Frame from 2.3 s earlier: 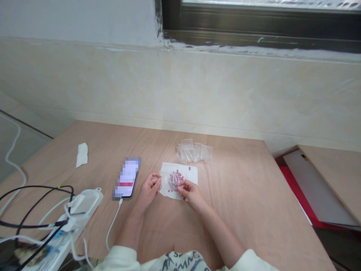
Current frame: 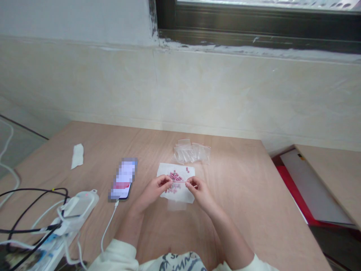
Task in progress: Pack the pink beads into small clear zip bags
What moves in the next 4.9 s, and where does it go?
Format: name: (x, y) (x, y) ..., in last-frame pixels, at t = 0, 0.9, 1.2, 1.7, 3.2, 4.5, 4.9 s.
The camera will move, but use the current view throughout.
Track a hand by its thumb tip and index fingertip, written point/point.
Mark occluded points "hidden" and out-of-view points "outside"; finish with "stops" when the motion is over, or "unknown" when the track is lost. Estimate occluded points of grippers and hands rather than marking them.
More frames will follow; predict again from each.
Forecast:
small clear zip bag: (178, 196) (181, 198) (180, 197) (182, 200) (202, 156) (202, 151) (202, 151)
left hand: (172, 183)/(173, 187) (178, 184)/(177, 190) (179, 184)/(178, 189) (176, 185)/(175, 192) (165, 178)/(165, 187) (162, 180)/(162, 190) (161, 181)/(160, 191)
right hand: (186, 183)/(187, 186) (181, 184)/(182, 186) (180, 184)/(181, 185) (183, 184)/(184, 187) (202, 160)/(204, 158) (181, 177)/(180, 176) (189, 171)/(188, 170)

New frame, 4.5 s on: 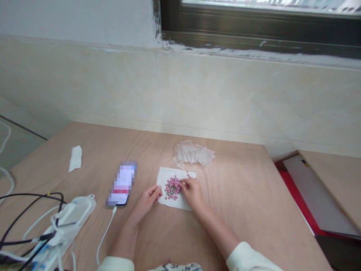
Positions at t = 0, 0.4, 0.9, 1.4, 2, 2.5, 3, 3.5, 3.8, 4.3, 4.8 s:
left hand: (163, 187)/(162, 197) (161, 187)/(161, 198) (160, 187)/(160, 196) (167, 171)/(166, 168) (171, 176)/(172, 176) (161, 185)/(163, 182) (156, 203)/(158, 204) (156, 205)/(157, 208) (157, 205)/(157, 209) (155, 203)/(156, 211) (156, 202)/(156, 210)
right hand: (182, 182)/(181, 181) (191, 176)/(189, 175) (183, 173)/(183, 171) (183, 167)/(182, 168) (201, 185)/(200, 188) (200, 189)/(200, 192) (201, 190)/(201, 195) stops

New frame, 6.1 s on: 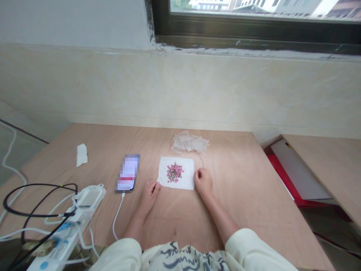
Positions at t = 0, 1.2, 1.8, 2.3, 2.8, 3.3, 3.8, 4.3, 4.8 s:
small clear zip bag: (199, 144) (200, 146) (200, 153) (183, 181) (176, 196) (173, 196) (172, 189) (165, 183) (166, 181)
left hand: (159, 184)/(159, 191) (159, 182)/(160, 188) (161, 178)/(164, 176) (173, 185)/(174, 186) (178, 191)/(175, 198) (165, 187)/(165, 191) (170, 197)/(176, 179) (168, 191)/(170, 175) (170, 187)/(171, 173)
right hand: (197, 172)/(198, 177) (201, 155)/(203, 151) (211, 158)/(207, 159) (193, 177)/(190, 180) (178, 186)/(180, 193) (179, 189)/(181, 192) (178, 185)/(180, 190) (182, 177)/(182, 177) (180, 174)/(179, 173)

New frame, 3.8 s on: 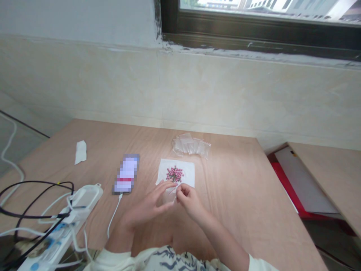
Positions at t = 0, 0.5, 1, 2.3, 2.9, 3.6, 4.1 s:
small clear zip bag: (171, 196) (164, 188) (166, 185) stops
left hand: (169, 204)/(176, 185) (167, 196)/(169, 179) (169, 192)/(170, 178) stops
right hand: (178, 191)/(180, 197) (182, 182)/(182, 182) (180, 179)/(179, 178) (177, 186)/(177, 185) (179, 183)/(177, 184) (177, 182)/(176, 184) (182, 181)/(179, 179)

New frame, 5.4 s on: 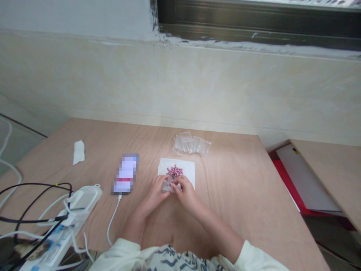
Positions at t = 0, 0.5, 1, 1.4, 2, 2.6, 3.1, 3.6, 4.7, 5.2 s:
small clear zip bag: (167, 185) (169, 191) (169, 188) (170, 188) (167, 179) (163, 180) (165, 182) (167, 182) (171, 183) (173, 180)
left hand: (171, 189)/(171, 178) (169, 182)/(168, 176) (169, 179)/(167, 175) (169, 179)/(167, 175) (160, 189)/(161, 186) (153, 186)/(153, 181) (155, 187)/(155, 181) (157, 186)/(157, 182) (163, 185)/(163, 183) (167, 188)/(166, 185)
right hand: (175, 183)/(172, 184) (178, 182)/(177, 182) (180, 178)/(181, 175) (179, 179)/(181, 181) (177, 184)/(177, 181) (179, 182)/(178, 182) (174, 179)/(175, 180) (179, 178)/(178, 178) (178, 179)/(178, 179) (185, 177)/(178, 173)

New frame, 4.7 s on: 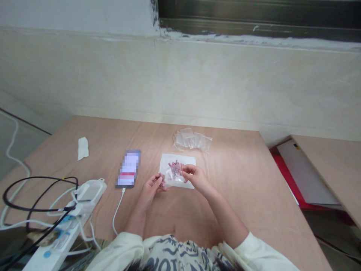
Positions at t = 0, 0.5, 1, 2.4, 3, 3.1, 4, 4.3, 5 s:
small clear zip bag: (172, 176) (174, 173) (177, 180) (180, 181) (181, 181) (182, 181) (186, 180) (218, 175) (220, 174)
left hand: (164, 179)/(164, 176) (168, 181)/(167, 178) (171, 176)/(172, 174) (177, 178)/(177, 181) (178, 179)/(179, 181) (180, 179)/(181, 183) (175, 174)/(177, 176) (167, 173)/(170, 174) (172, 173)/(174, 169)
right hand: (179, 172)/(179, 172) (185, 170)/(179, 167) (185, 174)/(180, 171) (183, 178)/(184, 180) (184, 178)/(185, 180) (184, 178)/(186, 181) (196, 179)/(193, 180) (223, 166)/(228, 162) (207, 162)/(204, 160)

